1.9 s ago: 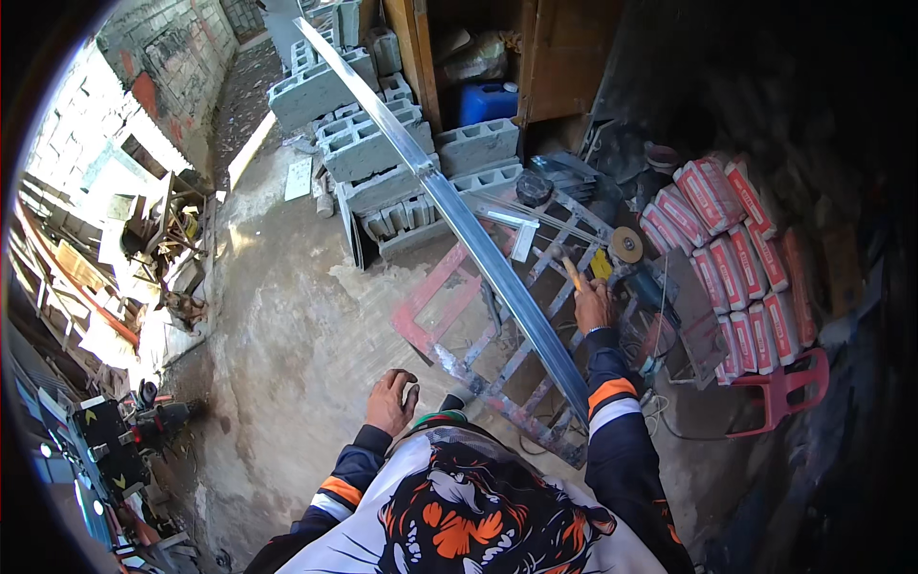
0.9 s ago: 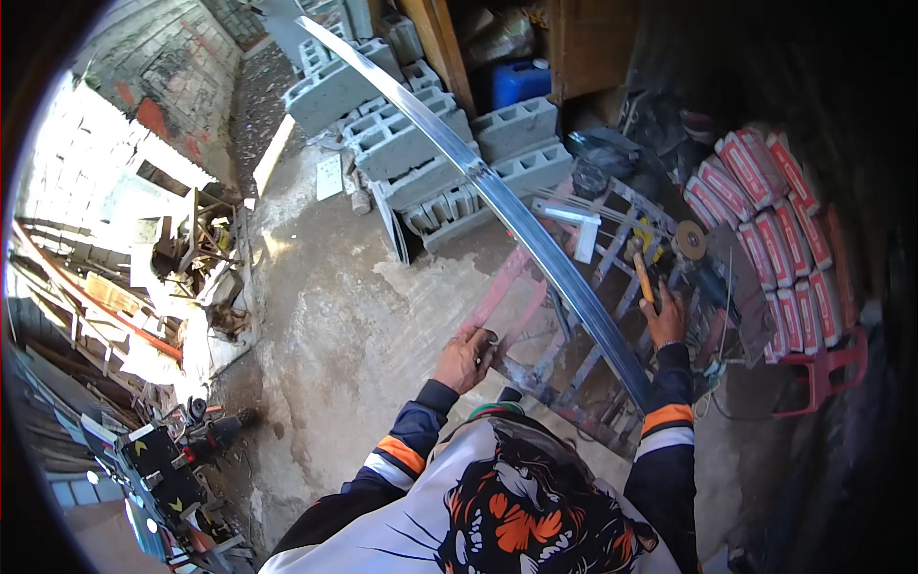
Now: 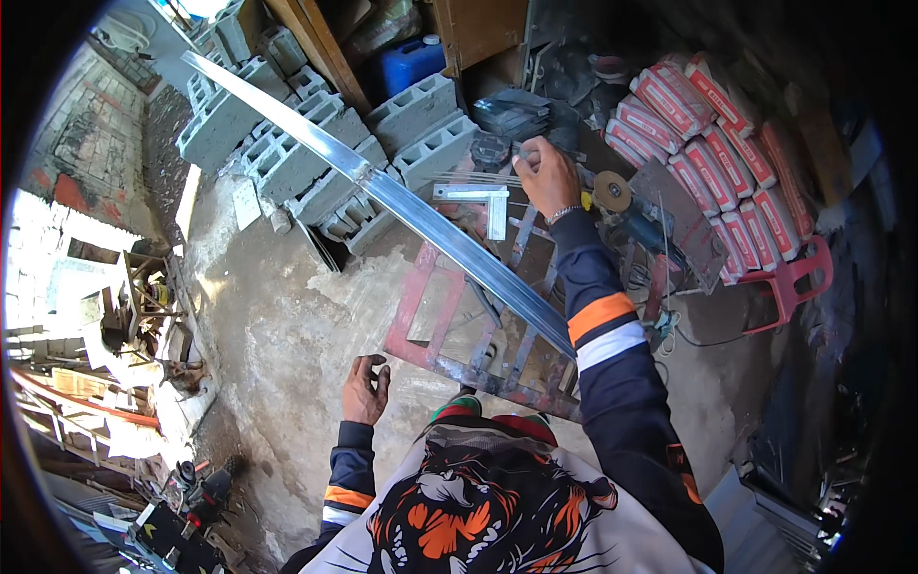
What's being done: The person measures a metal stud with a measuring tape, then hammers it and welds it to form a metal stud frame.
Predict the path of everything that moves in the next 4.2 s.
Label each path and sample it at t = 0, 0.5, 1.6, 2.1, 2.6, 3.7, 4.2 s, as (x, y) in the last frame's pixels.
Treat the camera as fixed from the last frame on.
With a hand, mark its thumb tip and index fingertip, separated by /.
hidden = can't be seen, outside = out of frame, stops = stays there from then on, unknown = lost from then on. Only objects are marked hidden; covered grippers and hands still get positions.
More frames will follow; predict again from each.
tape measure with green blade: (491, 149) (483, 131) (469, 410) (358, 283) (318, 207) (352, 158) (522, 298)
left hand: (388, 370)/(383, 361) (355, 392)/(347, 387) (250, 272)/(255, 277) (240, 185)/(256, 184) (217, 115)/(238, 111) (291, 106)/(299, 115) (376, 172)/(375, 173)
right hand: (518, 159)/(527, 152) (471, 149)/(485, 115) (655, 507)/(655, 488) (631, 468)/(625, 450) (647, 482)/(641, 467) (479, 260)/(491, 256) (656, 427)/(650, 409)

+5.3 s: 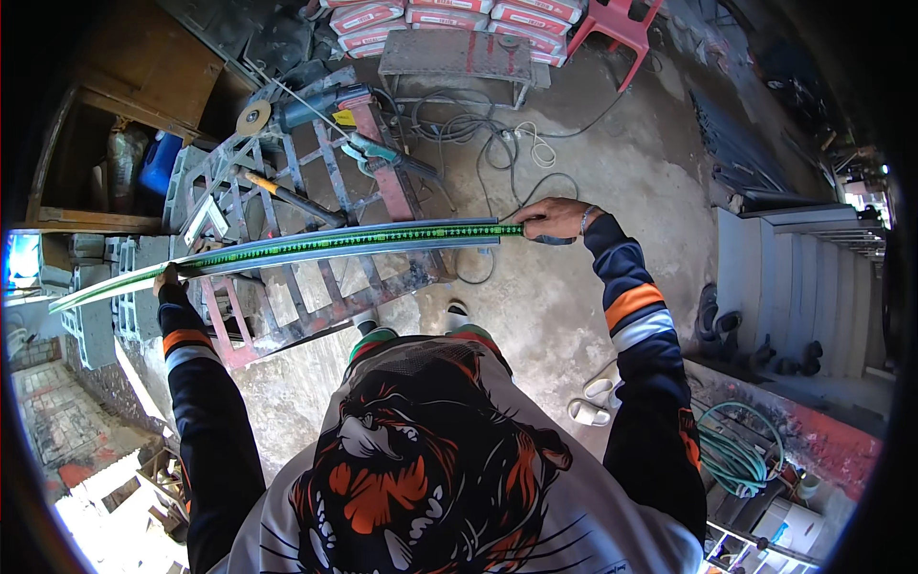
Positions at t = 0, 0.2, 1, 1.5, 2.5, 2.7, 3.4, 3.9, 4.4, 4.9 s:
long silver metal stud: (237, 263) (237, 263) (237, 263) (237, 263) (237, 263) (237, 263) (237, 263) (203, 271) (201, 260) (195, 276)
tape measure with green blade: (351, 240) (352, 241) (295, 254) (198, 320) (245, 282) (218, 202) (195, 179) stops
left hand: (170, 259)/(172, 265) (169, 259)/(171, 263) (175, 270)/(177, 285) (93, 327)/(92, 325) (164, 291)/(190, 274) (208, 325)/(234, 309) (196, 360)/(201, 346) (290, 280)/(286, 246) (364, 263)/(361, 228) (323, 296)/(324, 268)
right hand: (528, 234)/(517, 228) (528, 235)/(516, 227) (545, 248)/(534, 242) (487, 294)/(475, 284) (235, 304)/(244, 253) (190, 229)/(201, 184) (191, 199)/(182, 162) (351, 257)/(354, 247) (533, 305)/(536, 295) (498, 311)/(506, 287)

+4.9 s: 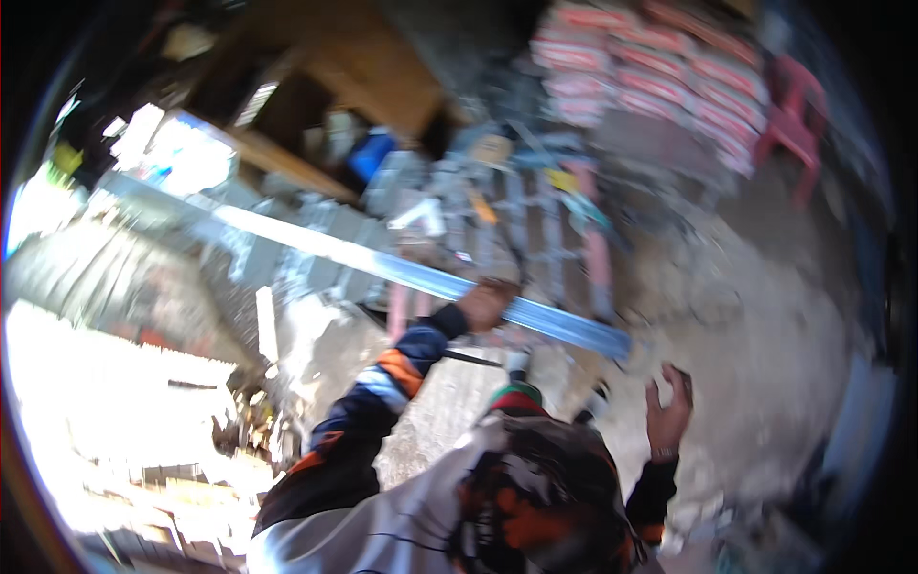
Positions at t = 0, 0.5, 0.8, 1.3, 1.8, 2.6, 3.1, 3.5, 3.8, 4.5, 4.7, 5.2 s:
long silver metal stud: (376, 263) (334, 253) (386, 268) (330, 248) (368, 261) (375, 254) (380, 252) (377, 252) (375, 252) (385, 254) (377, 261) (369, 260)
teal welding electrode holder with rod: (584, 211) (584, 211) (584, 211) (584, 211) (584, 211) (584, 211) (584, 211) (584, 211) (584, 211) (598, 219) (592, 202) (686, 295)
left hand: (506, 320)/(516, 296) (505, 315)/(515, 292) (488, 315)/(508, 299) (483, 313)/(489, 298) (475, 311)/(489, 297) (489, 300)/(493, 282) (493, 299)/(494, 281) (495, 299)/(493, 283) (497, 299)/(499, 279) (504, 310)/(504, 287) (483, 313)/(484, 293) (473, 312)/(474, 288)
right hand: (649, 382)/(663, 362) (570, 349)/(566, 305) (571, 356)/(562, 322) (639, 367)/(665, 346) (609, 381)/(623, 364) (601, 350)/(633, 319) (657, 312)/(663, 305) (660, 298)/(659, 294) (657, 290)/(655, 286) (603, 237)/(613, 215) (599, 223)/(611, 205) (677, 315)/(684, 303)

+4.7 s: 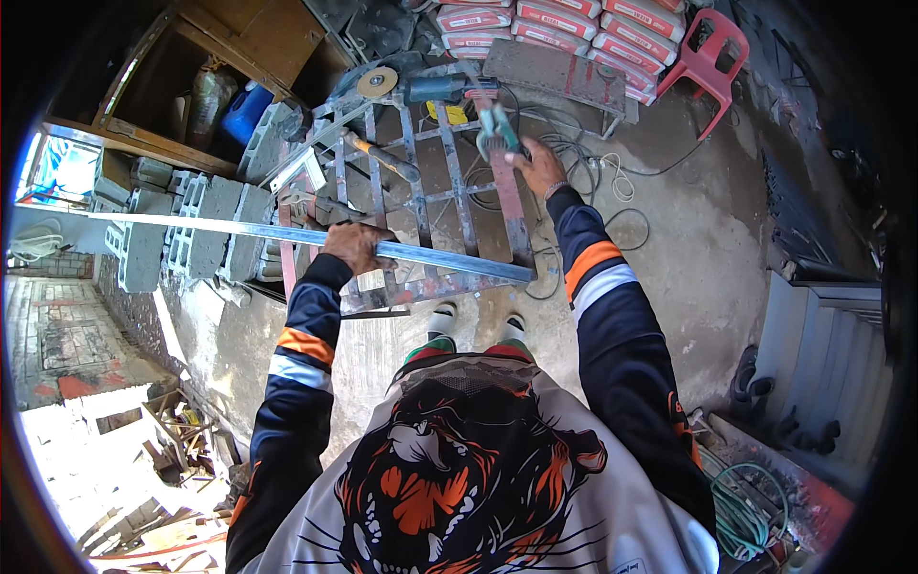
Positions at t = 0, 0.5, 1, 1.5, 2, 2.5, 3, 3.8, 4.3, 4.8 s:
teal welding electrode holder with rod: (499, 132) (627, 229) (569, 401) (540, 432) (526, 418) (534, 420) (540, 416) (530, 431) stops
right hand: (508, 154)/(520, 135) (615, 250)/(618, 235) (566, 423)/(599, 400) (539, 460)/(563, 434) (542, 443)/(559, 413) (552, 440)/(571, 406) (548, 439)/(574, 410) (524, 459)/(549, 434) stops

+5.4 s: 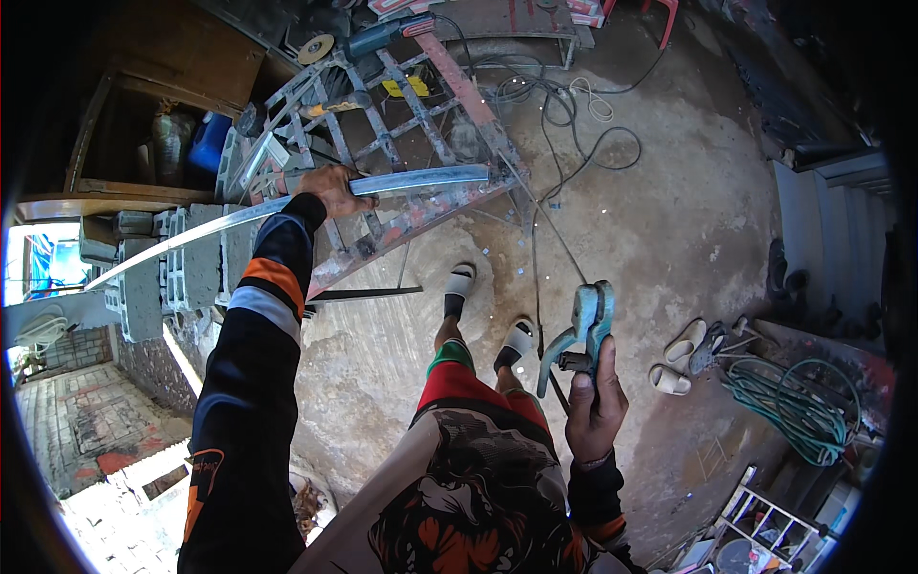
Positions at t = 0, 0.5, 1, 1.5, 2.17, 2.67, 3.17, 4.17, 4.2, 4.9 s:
teal welding electrode holder with rod: (587, 327) (567, 334) (563, 332) (584, 323) (555, 339) stops
right hand: (586, 374)/(610, 333) (574, 381)/(590, 343) (569, 377)/(586, 339) (579, 371)/(603, 331) (567, 379)/(578, 345) stops

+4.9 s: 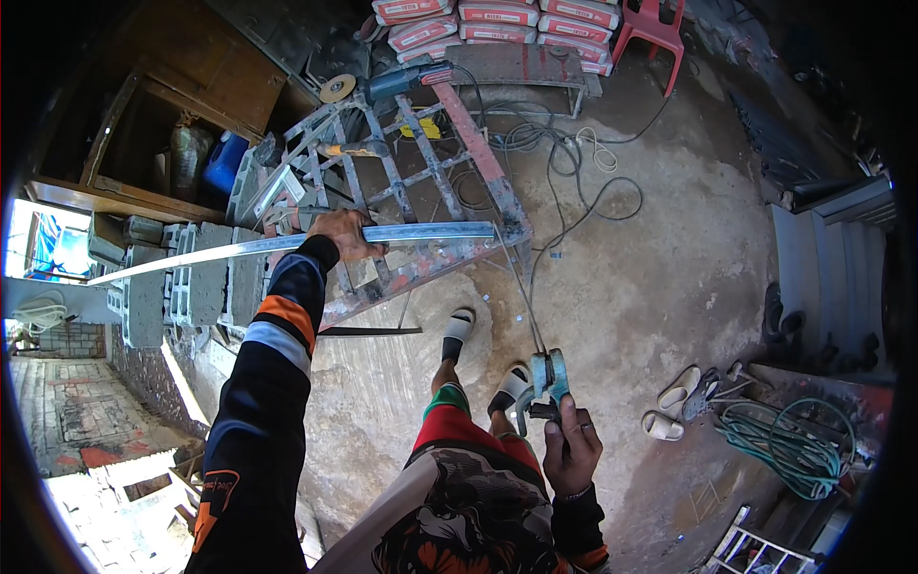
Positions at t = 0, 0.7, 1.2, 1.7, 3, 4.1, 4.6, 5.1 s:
teal welding electrode holder with rod: (545, 386) (545, 387) (545, 387) (562, 381) (541, 389) (571, 382) (546, 388) (545, 387)

